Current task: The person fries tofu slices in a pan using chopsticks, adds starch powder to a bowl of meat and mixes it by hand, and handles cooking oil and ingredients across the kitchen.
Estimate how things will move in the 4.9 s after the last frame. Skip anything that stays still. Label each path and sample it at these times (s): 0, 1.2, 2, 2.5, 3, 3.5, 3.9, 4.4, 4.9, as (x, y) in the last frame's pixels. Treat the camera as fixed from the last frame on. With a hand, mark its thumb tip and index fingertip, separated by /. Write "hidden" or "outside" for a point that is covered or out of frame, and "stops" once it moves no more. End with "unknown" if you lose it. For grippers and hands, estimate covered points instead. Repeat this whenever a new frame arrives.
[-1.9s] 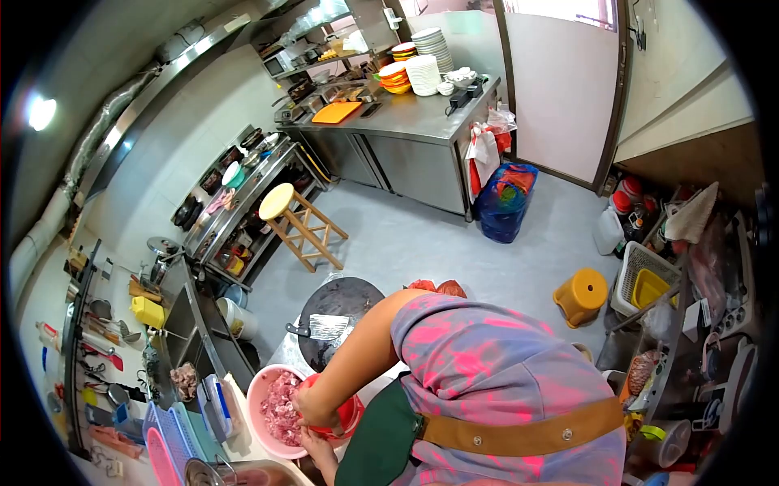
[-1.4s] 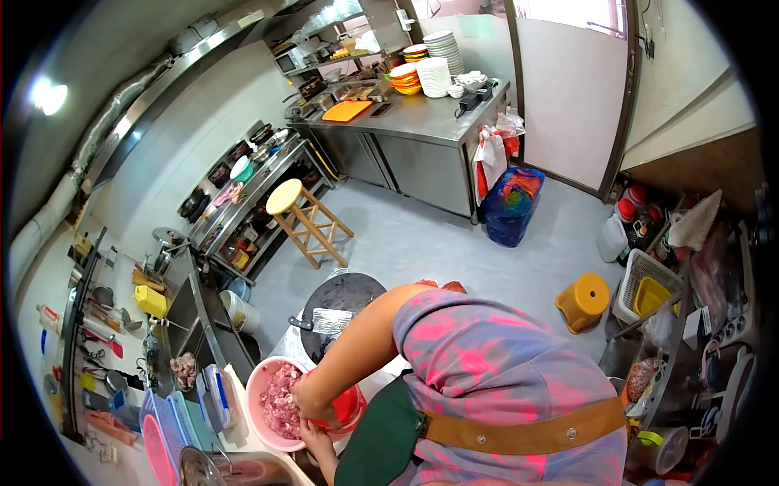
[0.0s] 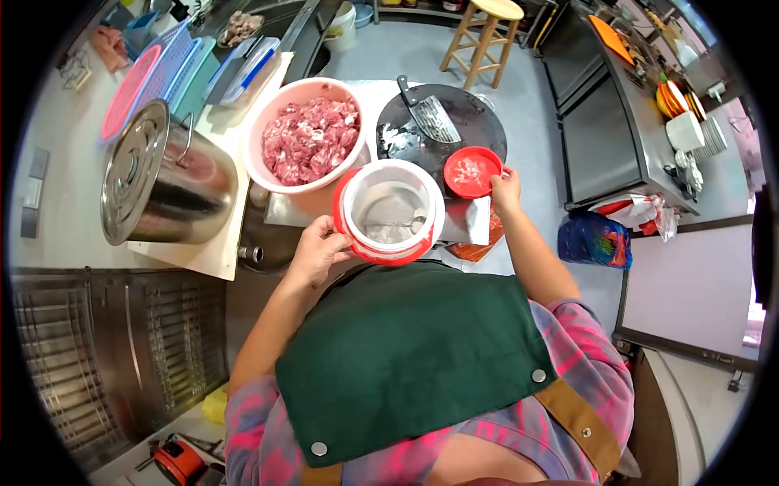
white plastic starch jar with red handle: (389, 214) (383, 217) (367, 251) (357, 236) (320, 241) (303, 244) (295, 250) (307, 245) (286, 254)
red jar lid: (472, 171) (453, 228) stops
left hand: (350, 234)/(344, 227) (378, 257)/(361, 247) (332, 178)/(333, 175) (370, 162)/(360, 169) (300, 168)/(305, 179) (279, 176)/(283, 191) (271, 181)/(277, 195) (282, 177)/(288, 190) (240, 198)/(258, 202)
right hand: (493, 176)/(499, 166) (450, 227)/(440, 214) (462, 246)/(458, 236) (352, 242)/(346, 241) (317, 236)/(313, 234) (299, 243)/(297, 241) (308, 240)/(309, 237) (315, 245)/(317, 242) (287, 233)/(291, 234)

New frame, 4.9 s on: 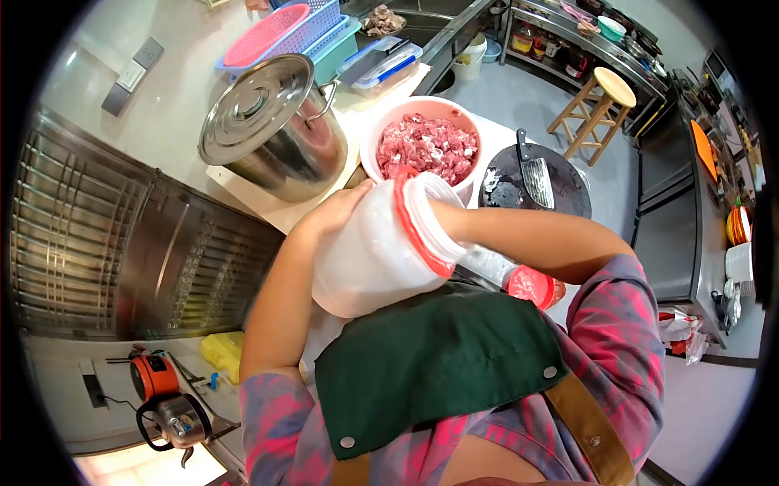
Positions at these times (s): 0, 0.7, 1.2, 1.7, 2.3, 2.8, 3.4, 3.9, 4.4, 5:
white plastic starch jar with red handle: (383, 247) (367, 238) (363, 250) (372, 263) (406, 247) (392, 253) (376, 247) (370, 253) (392, 251) (388, 252)
metal spoon: hidden (454, 126) (440, 120) (468, 121) hidden hidden (455, 130) (456, 118) (439, 146) (416, 185)
left hand: (366, 181)/(374, 191) (336, 185)/(357, 197) (320, 205)/(342, 214) (333, 209)/(346, 213) (411, 184)/(418, 195) (380, 193)/(394, 205) (356, 188)/(373, 184) (337, 207)/(349, 209) (386, 189)/(395, 197) (371, 195)/(385, 204)
right hand: (396, 230)/(397, 232) (474, 106)/(469, 114) (447, 127)/(440, 116) (536, 105)/(506, 109) (399, 269)/(401, 265) (388, 230)/(381, 239) (476, 113)/(469, 121) (492, 101)/(476, 107) (411, 276)/(402, 269) (370, 250)/(362, 241)

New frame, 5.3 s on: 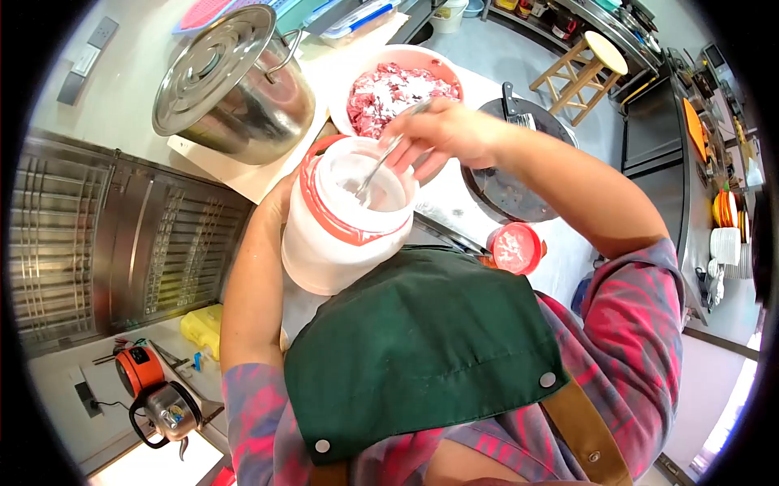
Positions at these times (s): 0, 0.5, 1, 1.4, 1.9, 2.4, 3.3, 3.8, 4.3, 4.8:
white plastic starch jar with red handle: (347, 219) (332, 224) (329, 241) (353, 220) (356, 222) (326, 228) (315, 246) (322, 224) (360, 113) (371, 39)
metal spoon: (380, 164) (400, 96) (398, 76) (392, 89) (384, 105) (377, 122) (307, 122) (335, 123) (480, 40) (473, 39)
left hand: (330, 154)/(352, 164) (292, 179)/(312, 183) (275, 195)/(295, 195) (339, 152)/(351, 161) (343, 150)/(358, 165) (300, 166)/(326, 174) (249, 227)/(271, 228) (268, 199)/(287, 197) (246, 135)/(297, 111) (294, 16)/(325, 30)
right hand: (395, 126)/(385, 148) (407, 96)/(403, 92) (464, 46)/(435, 58) (362, 244)/(362, 241) (333, 218)/(333, 228) (417, 81)/(401, 97) (369, 157)/(351, 153) (357, 151)/(355, 156) (469, 29)/(459, 33) (463, 29)/(454, 33)

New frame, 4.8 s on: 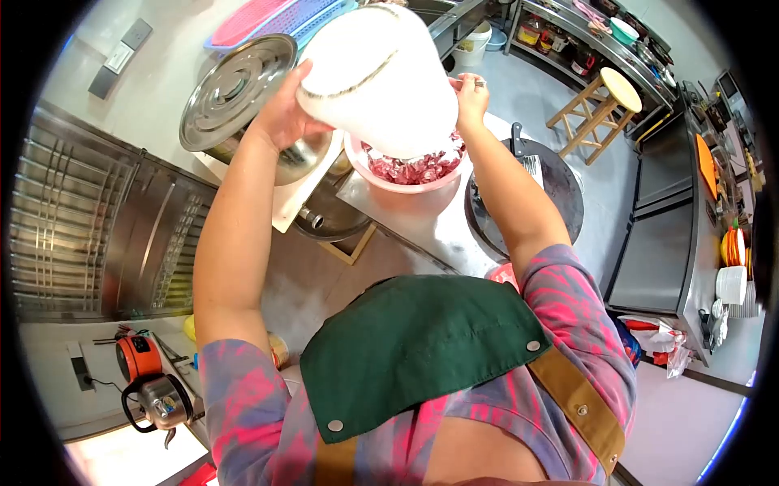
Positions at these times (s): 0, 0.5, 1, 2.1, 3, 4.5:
white plastic starch jar with red handle: (380, 83) (394, 58) (390, 54) (394, 101) (432, 214) (447, 232)
red jar lid: (502, 275) (502, 275) (502, 275) (502, 275) (502, 275) (538, 217)
metal spoon: (480, 83) hidden hidden hidden (481, 196) (448, 237)
left hand: (307, 62)/(336, 74) (338, 25)/(346, 35) (336, 24)/(341, 34) (320, 99)/(332, 74) (384, 176)/(420, 172) (406, 218)/(405, 193)
right hand: (470, 73)/(462, 76) (469, 66)/(464, 68) (468, 57)/(463, 59) (498, 68)/(488, 67) (463, 236)/(458, 219) (553, 266)/(581, 236)

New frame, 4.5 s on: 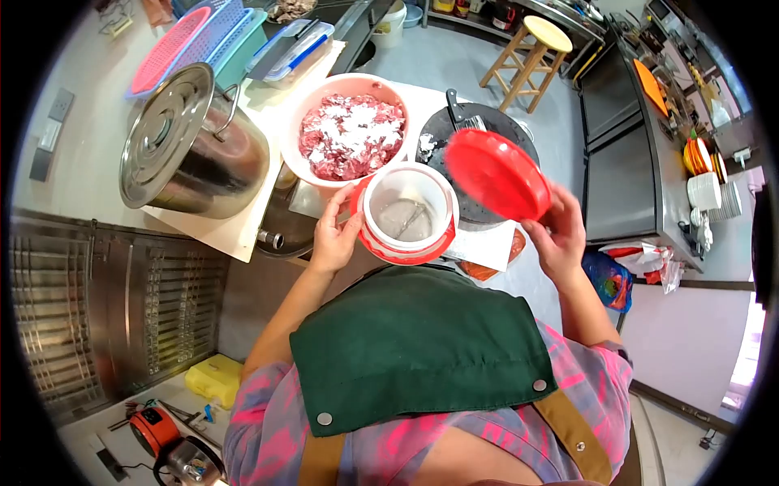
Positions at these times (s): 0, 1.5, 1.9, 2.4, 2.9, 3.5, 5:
white plastic starch jar with red handle: (407, 215) (421, 226) (410, 234) (405, 255) (412, 320) (514, 380) (482, 435)
red jar lid: (497, 175) (443, 203) (419, 217) (414, 240) (455, 337) (554, 407) hidden
left hand: (362, 213)/(354, 188) (397, 252)/(373, 177) (388, 249)/(369, 177) (376, 259)/(369, 182) (415, 294)/(410, 261) (541, 407)/(557, 399) (473, 351)/(479, 341)
right hand: (524, 220)/(545, 183) (440, 203)/(444, 157) (462, 187)/(466, 155) (447, 214)/(463, 186) (421, 303)/(475, 262) (536, 416)/(540, 414) (454, 397)/(452, 397)

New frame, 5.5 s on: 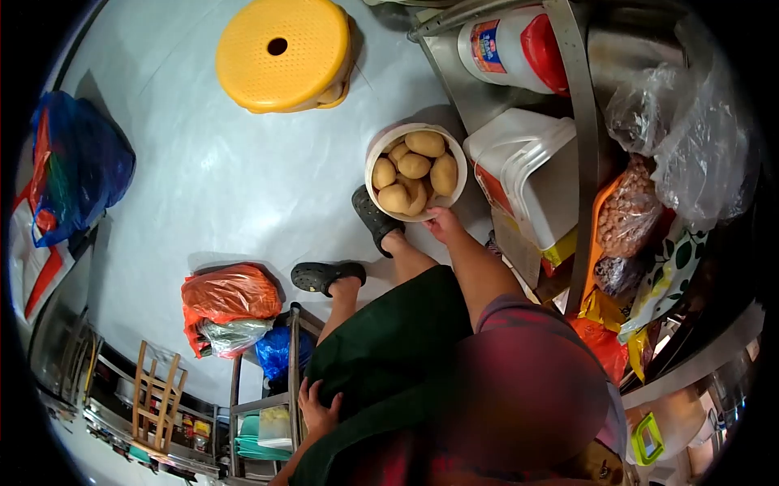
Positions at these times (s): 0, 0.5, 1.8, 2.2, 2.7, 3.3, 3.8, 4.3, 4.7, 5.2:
pink bowl of meat: outside outside outside outside outside outside outside outside (106, 474) hidden
white bucket of potatoes: (415, 171) (406, 137) (519, 174) hidden hidden hidden hidden hidden hidden hidden
left hand: (339, 396)/(320, 383) (343, 394)/(324, 380) (336, 454)/(326, 444) outside outside outside outside outside outside (106, 471)/(105, 466)
right hand: (429, 207)/(426, 204) (412, 189)/(409, 184) (479, 287)/(487, 227) (171, 463)/(151, 438) outside outside unknown

